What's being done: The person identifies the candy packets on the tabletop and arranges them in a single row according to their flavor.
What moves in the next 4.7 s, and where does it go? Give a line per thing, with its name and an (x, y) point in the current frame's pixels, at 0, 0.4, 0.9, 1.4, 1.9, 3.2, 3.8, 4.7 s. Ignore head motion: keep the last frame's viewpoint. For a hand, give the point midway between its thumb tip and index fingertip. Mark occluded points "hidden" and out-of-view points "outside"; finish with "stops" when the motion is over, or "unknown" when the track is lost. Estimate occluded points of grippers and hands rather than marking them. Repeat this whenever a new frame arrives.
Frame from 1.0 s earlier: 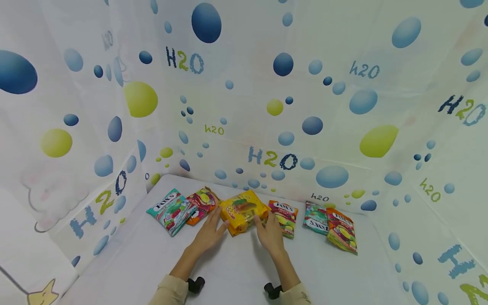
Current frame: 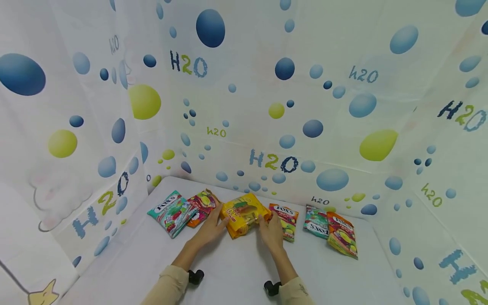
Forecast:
yellow gummy candy bag: (245, 214) (245, 214) (244, 215) (244, 215) (244, 216) (238, 217) (232, 217) (216, 222)
left hand: (220, 211) (218, 209) (220, 208) (221, 210) (220, 209) (212, 211) (205, 213) (187, 221)
right hand: (261, 213) (261, 213) (261, 213) (260, 212) (259, 212) (254, 210) (247, 209) (231, 211)

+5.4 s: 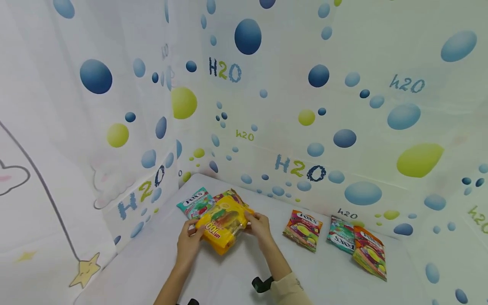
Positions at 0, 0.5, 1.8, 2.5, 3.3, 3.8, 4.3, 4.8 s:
yellow gummy candy bag: (224, 224) (212, 228) (194, 238) (186, 244) (178, 249) stops
left hand: (195, 223) (182, 229) (162, 241) (154, 247) (145, 251) stops
right hand: (239, 213) (229, 215) (212, 223) (204, 228) (197, 232) stops

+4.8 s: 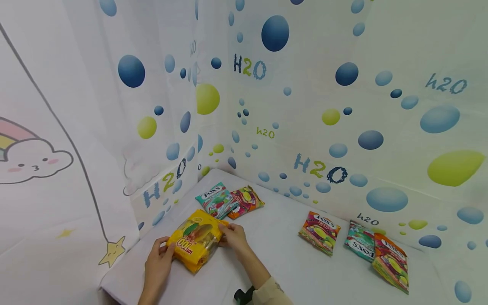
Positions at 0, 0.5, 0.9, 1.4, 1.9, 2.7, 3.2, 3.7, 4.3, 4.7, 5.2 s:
left hand: (165, 240) (166, 239) (167, 239) (165, 242) (156, 233) (171, 211) (183, 207) (189, 205) (196, 206) (199, 207) (202, 205)
right hand: (214, 226) (215, 225) (215, 225) (217, 224) (225, 215) (229, 201) (231, 199) (233, 196) (233, 195) stops

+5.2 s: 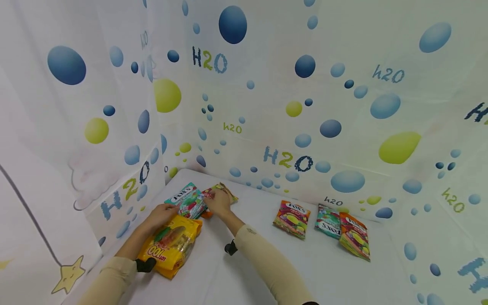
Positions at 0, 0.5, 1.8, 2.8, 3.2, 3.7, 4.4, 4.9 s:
teal Fox's mint candy packet: (188, 202) (188, 202) (195, 197) (202, 193) (208, 197) (215, 203) (220, 215) (223, 224)
left hand: (172, 209) (172, 209) (175, 198) (180, 187) (187, 191) (194, 196) (199, 206) (202, 215)

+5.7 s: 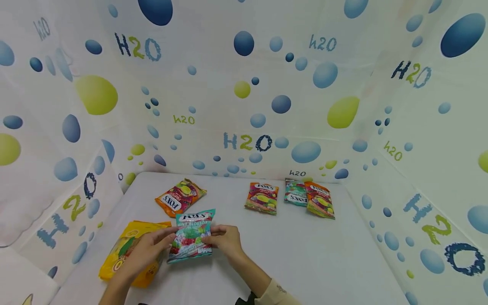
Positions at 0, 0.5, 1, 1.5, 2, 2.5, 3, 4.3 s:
teal Fox's mint candy packet: (192, 236) (191, 240) (191, 245) (191, 249) (192, 249) (194, 249) stops
left hand: (172, 231) (173, 236) (174, 242) (175, 243) (176, 244) (178, 249) (180, 252) (191, 236)
right hand: (199, 235) (198, 241) (198, 247) (197, 250) (199, 249) (203, 251) (204, 252) (218, 242)

